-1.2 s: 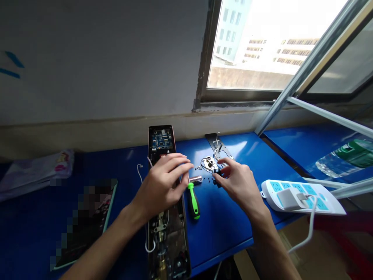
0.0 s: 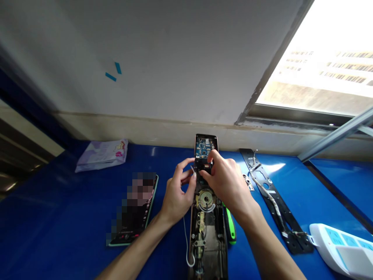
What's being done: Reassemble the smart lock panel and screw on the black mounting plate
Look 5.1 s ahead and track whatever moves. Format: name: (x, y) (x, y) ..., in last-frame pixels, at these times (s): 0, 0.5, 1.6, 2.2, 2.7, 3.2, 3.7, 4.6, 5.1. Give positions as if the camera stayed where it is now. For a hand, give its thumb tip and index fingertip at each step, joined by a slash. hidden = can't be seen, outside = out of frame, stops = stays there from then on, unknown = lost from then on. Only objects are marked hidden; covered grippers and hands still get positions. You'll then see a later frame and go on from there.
left hand: (197, 175)/(194, 161) (196, 176)/(190, 163) (187, 170)/(186, 161) (198, 178)/(203, 161) (195, 171)/(197, 165) (197, 158)/(191, 150) (198, 158)/(190, 151) (200, 159)/(193, 155) (200, 157)/(194, 154)
right hand: (204, 171)/(206, 163) (205, 176)/(208, 168) (202, 171)/(208, 174) (206, 158)/(193, 149) (202, 157)/(193, 155) (204, 156)/(197, 155) (200, 154)/(196, 156) (196, 152)/(196, 153) (200, 153)/(197, 153)

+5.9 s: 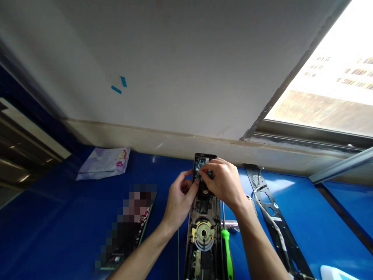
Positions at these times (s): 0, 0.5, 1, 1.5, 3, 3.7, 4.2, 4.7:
long thin white wire: (178, 246) (178, 246) (178, 239) (184, 234) (195, 237) (194, 244) (193, 246) (195, 251)
left hand: (202, 179)/(196, 174) (202, 180)/(197, 174) (180, 189)/(186, 181) (181, 187)/(189, 187) (191, 195)/(198, 192) (192, 193)/(192, 183) (198, 193)/(187, 177) (199, 194)/(186, 181)
right hand: (202, 171)/(199, 174) (202, 172)/(199, 175) (206, 169)/(203, 174) (204, 179)/(191, 167) (200, 178)/(194, 181) (202, 181)/(195, 187) stops

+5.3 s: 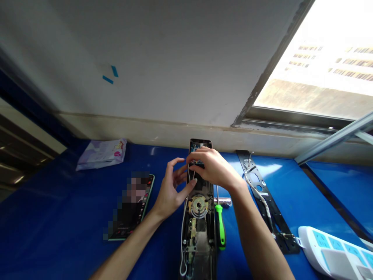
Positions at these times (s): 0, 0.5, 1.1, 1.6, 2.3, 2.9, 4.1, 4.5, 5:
long thin white wire: (184, 216) (181, 215) (183, 222) (186, 227) (184, 245) (187, 233) stops
left hand: (196, 180)/(183, 163) (192, 179)/(183, 163) (189, 198)/(181, 180) (191, 213)/(183, 197) (189, 261)/(185, 231) (188, 234)/(185, 209) (201, 154)/(207, 146) (203, 154)/(208, 150) (203, 154)/(209, 151)
right hand: (192, 165)/(185, 164) (192, 166)/(187, 169) (190, 175)/(186, 177) (193, 204)/(184, 206) (188, 240)/(185, 244) (208, 209)/(203, 201) (212, 166)/(212, 170) (213, 169)/(210, 172) (211, 168)/(207, 172)

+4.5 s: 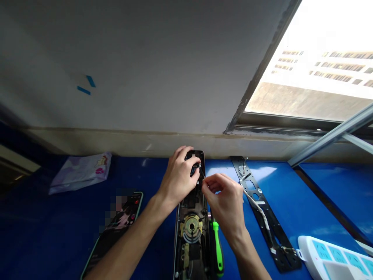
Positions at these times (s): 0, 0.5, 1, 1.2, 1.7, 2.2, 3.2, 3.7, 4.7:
left hand: (195, 166)/(201, 162) (196, 167)/(202, 163) (195, 167)/(201, 163) (195, 166)/(201, 163) (195, 166)/(200, 162) (196, 165)/(201, 164) (191, 204)/(192, 180) (192, 212)/(192, 186) (204, 238)/(203, 208)
right hand: (207, 184)/(203, 188) (204, 183)/(200, 188) (205, 182)/(199, 187) (206, 182)/(200, 188) (205, 181)/(199, 188) (204, 180)/(202, 181) (206, 203)/(205, 180) (209, 232)/(206, 189) outside/(206, 214)

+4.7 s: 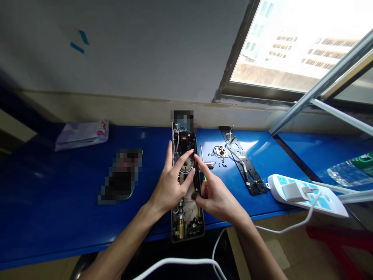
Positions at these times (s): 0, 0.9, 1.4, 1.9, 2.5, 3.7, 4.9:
short white connector cable: hidden hidden (221, 149) (220, 149) (211, 153) (185, 129) (181, 136)
left hand: (192, 169)/(191, 151) (193, 161)/(199, 151) (212, 158)/(216, 159) (211, 160)/(214, 160) (204, 156)/(209, 156) (187, 123)/(187, 129) (179, 125)/(185, 122)
right hand: (200, 200)/(194, 156) (210, 165)/(210, 167) (218, 147)/(220, 146) (217, 148)/(220, 147) (213, 155)/(216, 158) (189, 130)/(183, 129) (189, 127)/(185, 130)

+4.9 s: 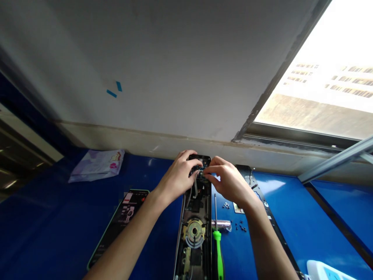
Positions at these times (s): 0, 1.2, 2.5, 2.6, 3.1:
left hand: (195, 169)/(202, 166) (196, 171)/(202, 170) (196, 196)/(193, 178) (196, 196)/(193, 179) (197, 198)/(195, 185)
right hand: (206, 174)/(202, 177) (207, 173)/(204, 176) (201, 186)/(203, 184) (201, 185)/(203, 184) (201, 187)/(201, 187)

